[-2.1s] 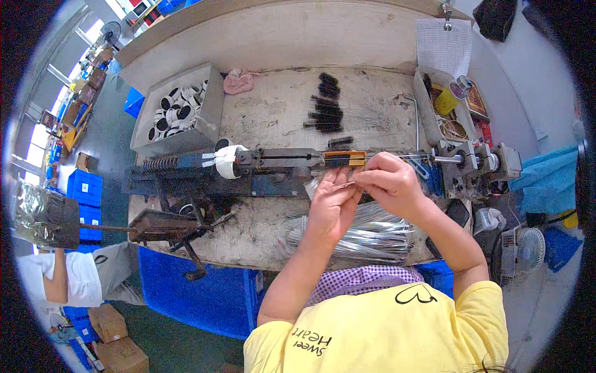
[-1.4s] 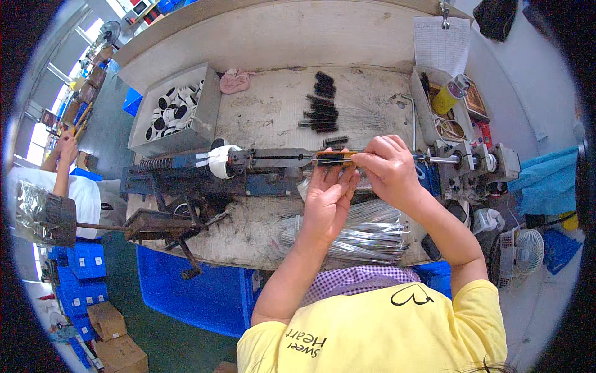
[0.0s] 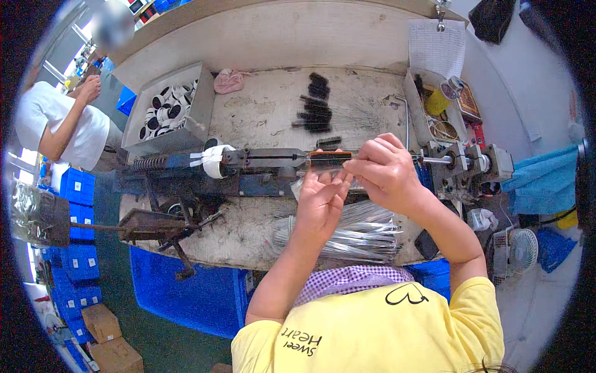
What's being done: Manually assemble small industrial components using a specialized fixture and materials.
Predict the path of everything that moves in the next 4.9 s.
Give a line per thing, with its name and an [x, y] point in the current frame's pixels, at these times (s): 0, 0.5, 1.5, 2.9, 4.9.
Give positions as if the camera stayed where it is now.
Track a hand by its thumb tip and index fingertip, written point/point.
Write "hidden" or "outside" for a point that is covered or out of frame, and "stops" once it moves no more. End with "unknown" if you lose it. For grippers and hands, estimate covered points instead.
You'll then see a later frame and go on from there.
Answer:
yellow grooved bristle tray: [330, 157] [331, 157] hidden hidden [348, 170]
flat metal spreading blade: [329, 167] [326, 188] [319, 238] [110, 203] hidden
white wrapped lever handle: [297, 189] [297, 189] [293, 208] [190, 287] [317, 183]
left hand: [339, 178]/[325, 151] [341, 182]/[321, 150] [349, 192]/[345, 172] [220, 205]/[201, 229] [321, 180]/[336, 193]
right hand: [360, 177]/[353, 167] [380, 159]/[371, 143] [318, 223]/[294, 210] [108, 215]/[115, 219] [387, 147]/[388, 135]

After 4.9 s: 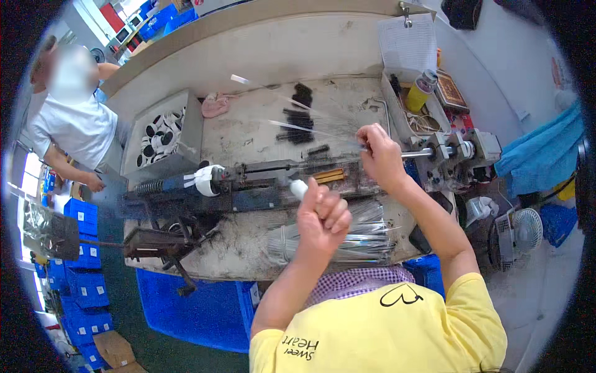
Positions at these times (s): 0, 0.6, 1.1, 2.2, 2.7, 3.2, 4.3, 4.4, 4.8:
yellow grooved bristle tray: [329, 175] [329, 175] hidden hidden hidden [330, 175] [368, 129] [367, 135] [329, 149]
flat metal spreading blade: hidden [329, 123] [331, 133] hidden hidden [335, 186] [379, 119] [377, 123] [357, 127]
white wrapped lever handle: [301, 190] [256, 204] [256, 204] [252, 201] [285, 201] stops
second black bristle tuft: hidden hidden hidden hidden hidden [214, 232] [332, 169] [361, 164] [310, 164]
folded silver wire: [312, 119] [306, 136] [302, 151] [340, 162] [338, 162] [344, 160] stops
left hand: [305, 187]/[321, 198] [321, 235]/[340, 203] [318, 156]/[316, 146] [231, 200]/[261, 209] [303, 199]/[289, 195] [212, 233]/[220, 235] [335, 180]/[344, 184] [358, 170]/[365, 177] [314, 169]/[323, 174]
right hand: [367, 149]/[365, 137] [331, 137]/[332, 134] [348, 137]/[348, 133] [301, 172]/[296, 165] [300, 174]/[295, 168] [351, 193]/[340, 176] [383, 137]/[384, 133] [382, 138]/[384, 136] [344, 144]/[347, 140]

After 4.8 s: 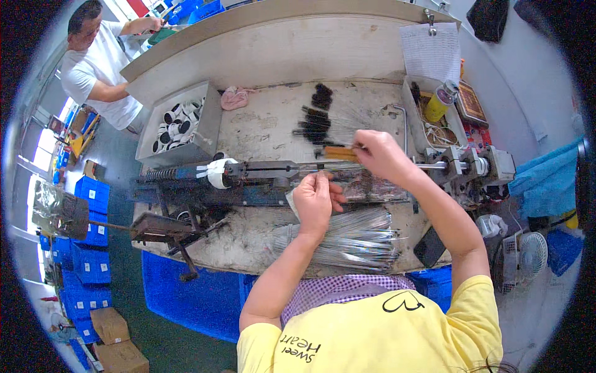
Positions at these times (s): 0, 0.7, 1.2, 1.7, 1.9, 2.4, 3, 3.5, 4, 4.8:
yellow grooved bristle tray: [341, 153] [326, 169] [324, 168] [321, 168] [323, 167] [323, 167] [323, 167] [322, 167] [322, 169] [353, 191]
flat metal spreading blade: [370, 133] [334, 138] [330, 191] [331, 174] [328, 171] [326, 171] [330, 172] [351, 164] [353, 193] [410, 225]
left hand: [323, 172]/[333, 177] [325, 181]/[330, 169] [329, 191]/[322, 166] [329, 189]/[319, 162] [329, 190]/[319, 164] [328, 191]/[317, 163] [328, 191]/[318, 165] [329, 191]/[316, 164] [326, 193]/[316, 169] [311, 236]/[305, 213]
right hand: [356, 150]/[359, 145] [350, 151]/[351, 152] [351, 186]/[348, 180] [355, 178]/[352, 171] [357, 175]/[352, 168] [353, 177]/[347, 169] [357, 178]/[351, 170] [357, 172]/[352, 157] [369, 182]/[361, 172] [420, 232]/[415, 223]

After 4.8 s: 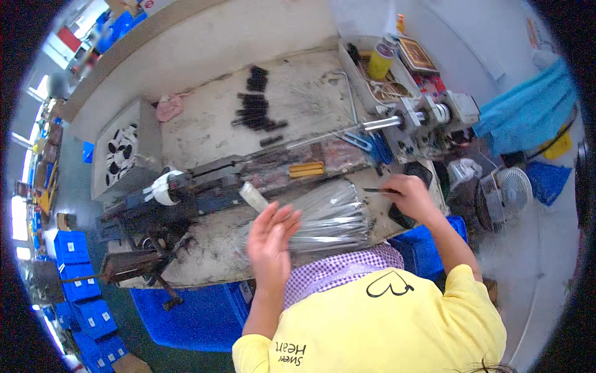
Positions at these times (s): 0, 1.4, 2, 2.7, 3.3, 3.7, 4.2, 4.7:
yellow grooved bristle tray: [306, 170] [306, 170] [306, 170] [306, 170] [310, 168] [313, 168] [315, 167] [331, 114]
flat metal spreading blade: [379, 190] hidden [312, 139] [289, 149] [274, 168] [264, 182] [320, 159] [307, 149]
white wrapped lever handle: [253, 197] [265, 180] [228, 202] [228, 202] [254, 194] [253, 198] [242, 197] [242, 197]
third black bristle tuft: hidden hidden hidden hidden hidden hidden [188, 239] [206, 219]
folded silver wire: hidden [261, 118] [252, 161] [305, 146] [308, 142] [296, 146] stops
left hand: [275, 228]/[263, 206] [257, 177]/[276, 195] [265, 151]/[264, 137] [262, 179]/[277, 170] [253, 185]/[267, 179] [256, 205]/[246, 197] [182, 243]/[192, 242] [259, 188]/[271, 188]
right hand: [391, 195]/[384, 187] [323, 123]/[317, 114] [330, 125]/[322, 117] [280, 157]/[272, 151] [258, 164]/[254, 159] [280, 170]/[265, 165] [329, 162]/[318, 153] [348, 119]/[341, 111]

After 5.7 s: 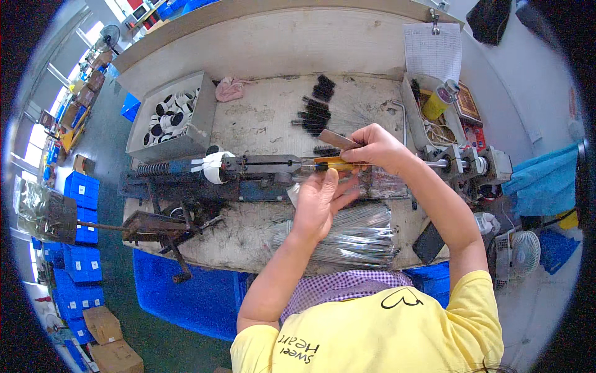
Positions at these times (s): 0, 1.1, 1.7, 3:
yellow grooved bristle tray: [337, 164] [324, 163] stops
flat metal spreading blade: [339, 141] [328, 166] [326, 167] [363, 199]
left hand: [331, 170]/[339, 173] [336, 185]/[322, 156] [335, 185]/[321, 158] [330, 187]/[318, 160]
right hand: [343, 155]/[344, 157] [355, 172]/[351, 165] [356, 175]/[350, 168] [375, 182]/[370, 170]

